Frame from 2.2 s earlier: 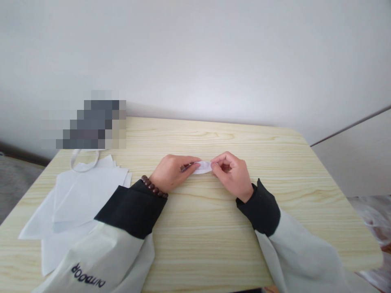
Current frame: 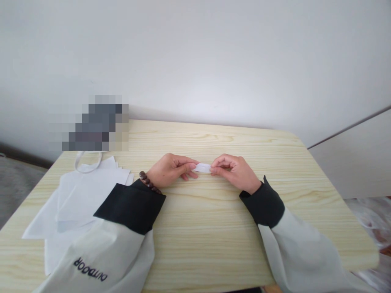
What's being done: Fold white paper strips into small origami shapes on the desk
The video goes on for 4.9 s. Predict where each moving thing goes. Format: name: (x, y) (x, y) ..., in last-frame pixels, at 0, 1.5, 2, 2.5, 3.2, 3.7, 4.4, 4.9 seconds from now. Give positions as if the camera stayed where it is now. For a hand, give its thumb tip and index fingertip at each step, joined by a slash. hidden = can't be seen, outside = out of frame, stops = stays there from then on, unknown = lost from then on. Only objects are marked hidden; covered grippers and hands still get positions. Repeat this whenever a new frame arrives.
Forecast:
left hand: (199, 166)/(201, 165) (194, 166)/(195, 167) (195, 172)/(199, 173) (198, 171)/(199, 168) stops
right hand: (211, 170)/(212, 170) (210, 172)/(207, 172) (210, 170)/(208, 171) (207, 171)/(205, 171) stops

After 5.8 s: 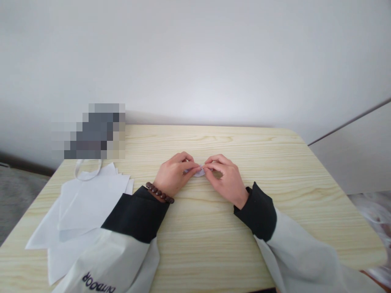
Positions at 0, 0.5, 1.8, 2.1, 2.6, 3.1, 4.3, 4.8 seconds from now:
left hand: (199, 168)/(199, 170) (199, 169)/(198, 170) (199, 172)/(199, 172) (199, 172)/(201, 173) (199, 171)/(200, 168) (197, 171)/(199, 171) (199, 176)/(200, 171) (195, 173)/(194, 160)
right hand: (206, 169)/(201, 171) (204, 169)/(202, 171) (204, 171)/(201, 173) (204, 171)/(201, 172) (206, 169)/(203, 171) (206, 170)/(203, 172) (206, 171)/(203, 169) (214, 168)/(211, 167)

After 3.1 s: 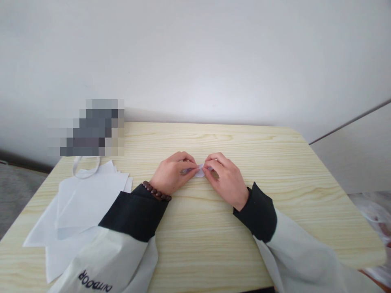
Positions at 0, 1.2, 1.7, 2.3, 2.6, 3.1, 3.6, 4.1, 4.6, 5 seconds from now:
small white folded origami paper: (199, 171) (199, 171) (200, 166) (203, 164) (202, 166) (200, 165) stops
left hand: (197, 169)/(199, 170) (199, 175)/(200, 169) (195, 171)/(194, 158) (193, 165)/(192, 164) (193, 165)/(191, 165) (193, 165)/(189, 161) (189, 162)/(188, 163) (188, 163)/(187, 164) (187, 162)/(187, 163) (186, 160)/(186, 163)
right hand: (206, 168)/(203, 170) (206, 169)/(203, 167) (215, 167)/(211, 166) (216, 165)/(210, 162) (216, 166)/(211, 168) stops

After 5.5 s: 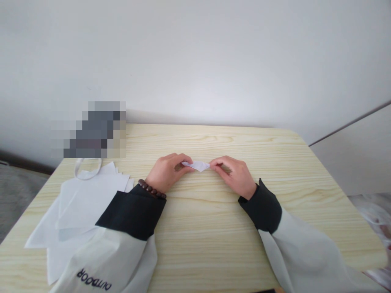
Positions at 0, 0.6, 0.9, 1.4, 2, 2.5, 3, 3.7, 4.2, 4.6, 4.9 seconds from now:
left hand: (194, 168)/(191, 164) (198, 169)/(193, 169) (197, 169)/(193, 169) (200, 170)/(200, 171) (194, 169)/(196, 166) (197, 170)/(198, 170) (195, 171)/(197, 172) (193, 170)/(193, 168) (194, 171)/(194, 166) (196, 171)/(199, 169) (197, 171)/(199, 167)
right hand: (213, 166)/(210, 168) (206, 174)/(213, 171) (208, 169)/(212, 170) (206, 170)/(211, 170) (211, 167)/(212, 164) (211, 172)/(207, 172) (209, 173)/(206, 174) (209, 171)/(207, 172) (210, 170)/(207, 171) (206, 171)/(204, 170) (204, 169)/(203, 168)

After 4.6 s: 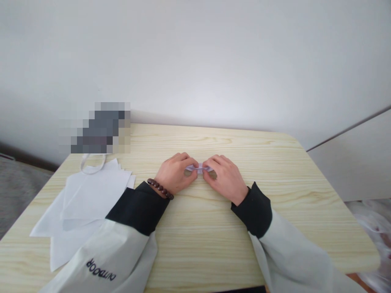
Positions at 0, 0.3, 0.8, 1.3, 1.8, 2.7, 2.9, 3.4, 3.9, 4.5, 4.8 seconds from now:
left hand: (195, 170)/(198, 168) (196, 170)/(198, 167) (195, 167)/(197, 166) (191, 167)/(189, 164) stops
right hand: (205, 170)/(203, 170) (203, 169)/(203, 168) (206, 172)/(205, 165) (218, 162)/(215, 163) (213, 167)/(209, 167) (212, 167)/(210, 168) (211, 168)/(208, 169) (212, 166)/(212, 166) (211, 166)/(211, 165) (213, 165)/(209, 166) (217, 160)/(214, 158)

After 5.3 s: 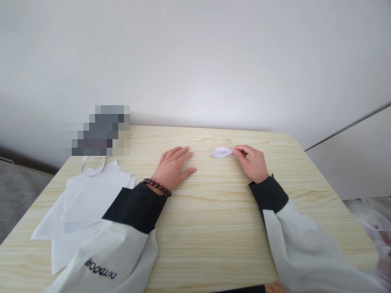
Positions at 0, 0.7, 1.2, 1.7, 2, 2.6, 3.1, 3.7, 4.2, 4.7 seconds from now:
small white folded origami paper: (221, 152) (279, 141) (282, 141) (282, 141) (282, 141) (281, 141) (274, 143) (279, 140) stops
right hand: (234, 151)/(231, 152) (291, 142)/(288, 139) (233, 157)/(229, 154) (200, 166)/(196, 163) (242, 150)/(238, 146) (275, 143)/(282, 134) (271, 144)/(270, 139) (277, 142)/(278, 137) (277, 144)/(290, 136) (258, 152)/(269, 147)

